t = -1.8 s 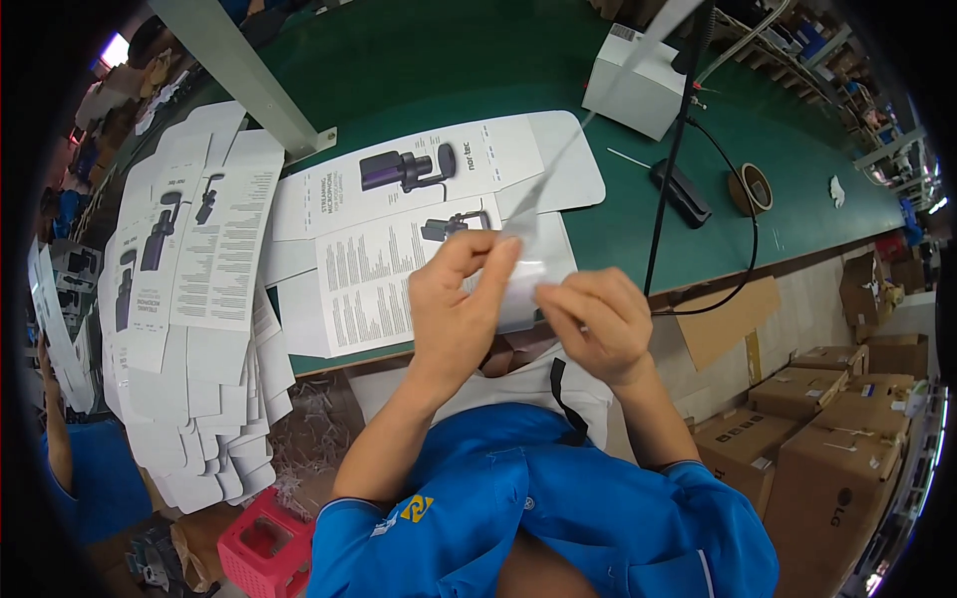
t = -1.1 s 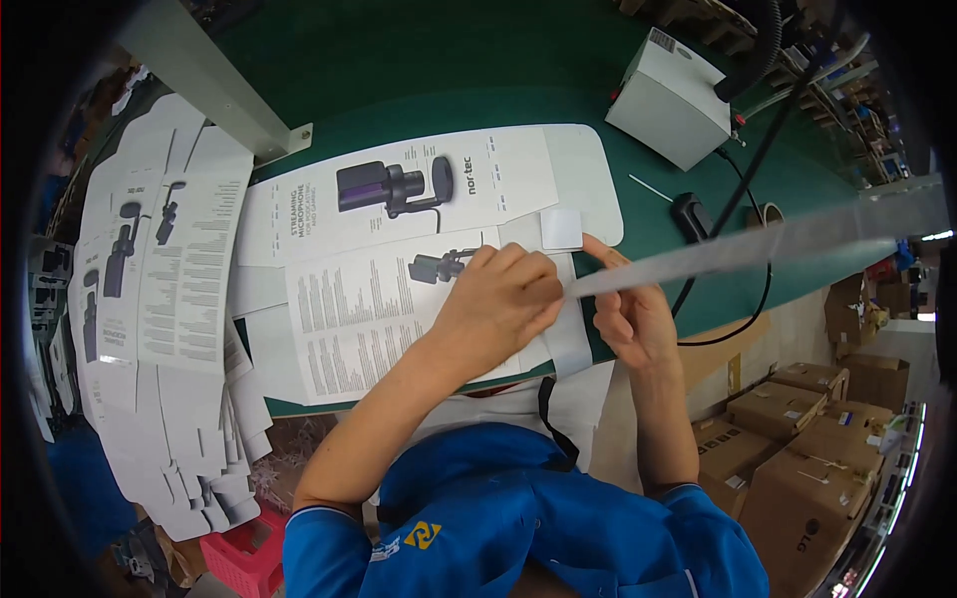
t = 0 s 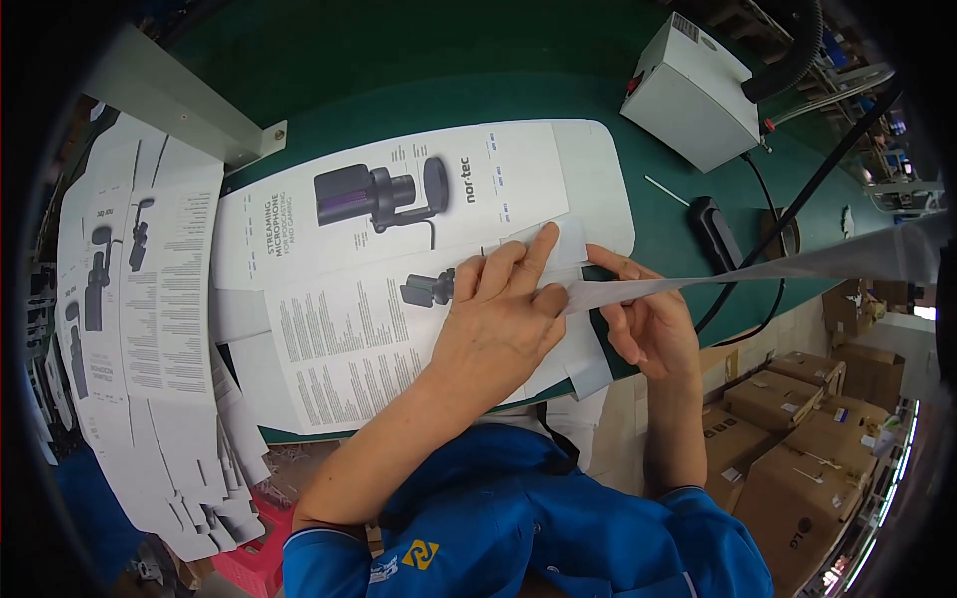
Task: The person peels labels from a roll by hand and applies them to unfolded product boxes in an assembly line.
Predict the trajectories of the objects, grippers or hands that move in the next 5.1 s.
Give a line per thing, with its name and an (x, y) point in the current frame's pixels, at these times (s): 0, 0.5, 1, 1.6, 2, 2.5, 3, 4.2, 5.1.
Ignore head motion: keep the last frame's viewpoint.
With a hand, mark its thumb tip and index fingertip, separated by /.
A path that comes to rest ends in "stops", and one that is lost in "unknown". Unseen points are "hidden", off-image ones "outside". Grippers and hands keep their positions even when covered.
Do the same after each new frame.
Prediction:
long strip of label backing: (733, 275) (737, 285) (760, 324) (800, 379) (728, 407) (755, 527) (667, 592) (696, 219) (730, 283)
unfolded white microphone box: (392, 259) (392, 259) (392, 259) (376, 245) (468, 209) (127, 540) (151, 310) stops
small square white label: hidden hidden hidden hidden hidden hidden hidden (586, 351) (572, 235)
left hand: (553, 318)/(545, 305) (549, 315)/(542, 296) (565, 328)/(556, 302) (565, 449)/(550, 455) (537, 485)/(513, 495) (505, 534)/(484, 534) (394, 508)/(389, 510) (567, 333)/(553, 325) (556, 329)/(554, 323)
right hand: (633, 269)/(589, 252) (608, 276)/(612, 222) (582, 323)/(580, 279) (546, 173)/(559, 170) (833, 142)/(828, 119) unknown

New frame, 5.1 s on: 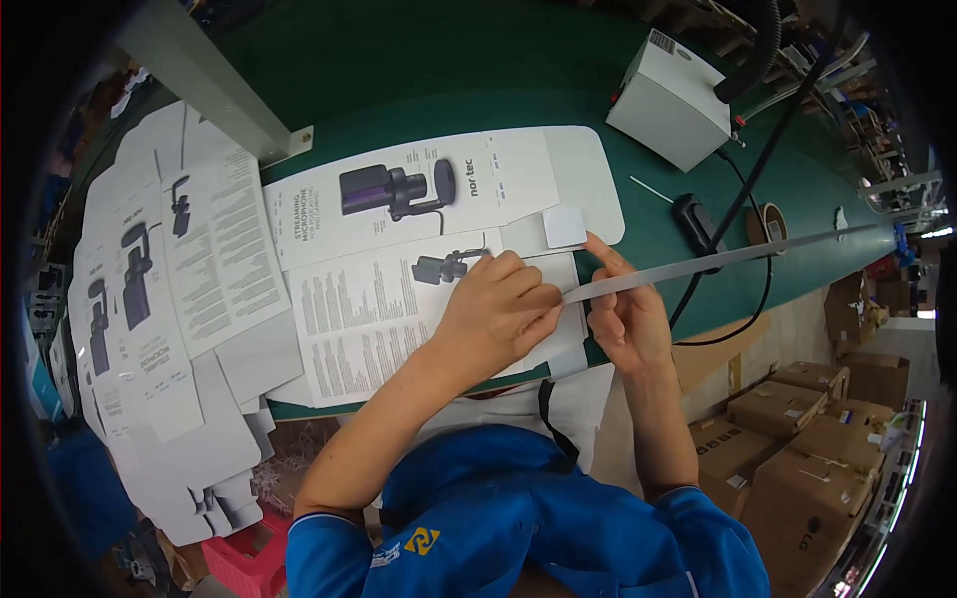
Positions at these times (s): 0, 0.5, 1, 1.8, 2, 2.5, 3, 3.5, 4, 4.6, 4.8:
long strip of label backing: (710, 262) (728, 307) (710, 265) (750, 303) (776, 319) (724, 298) (801, 389) (704, 373) (603, 291) (679, 223) (656, 190)
unfolded white microphone box: (410, 242) (410, 242) (410, 242) (410, 242) (406, 236) (436, 202) (360, 329) (155, 319) (167, 325) stops
left hand: (552, 313)/(550, 306) (553, 313)/(548, 301) (551, 300)/(544, 288) (557, 317)/(555, 296) (558, 371)/(559, 356) (499, 431)/(498, 428) (516, 482)/(511, 480) (430, 465)/(427, 457) (427, 334)/(431, 355) (548, 301)/(540, 284) (546, 297)/(539, 291)
right hand: (616, 263)/(583, 236) (614, 261)/(581, 241) (614, 266)/(625, 226) (594, 255)/(596, 219) (547, 181)/(561, 164) (674, 61)/(666, 63) unknown

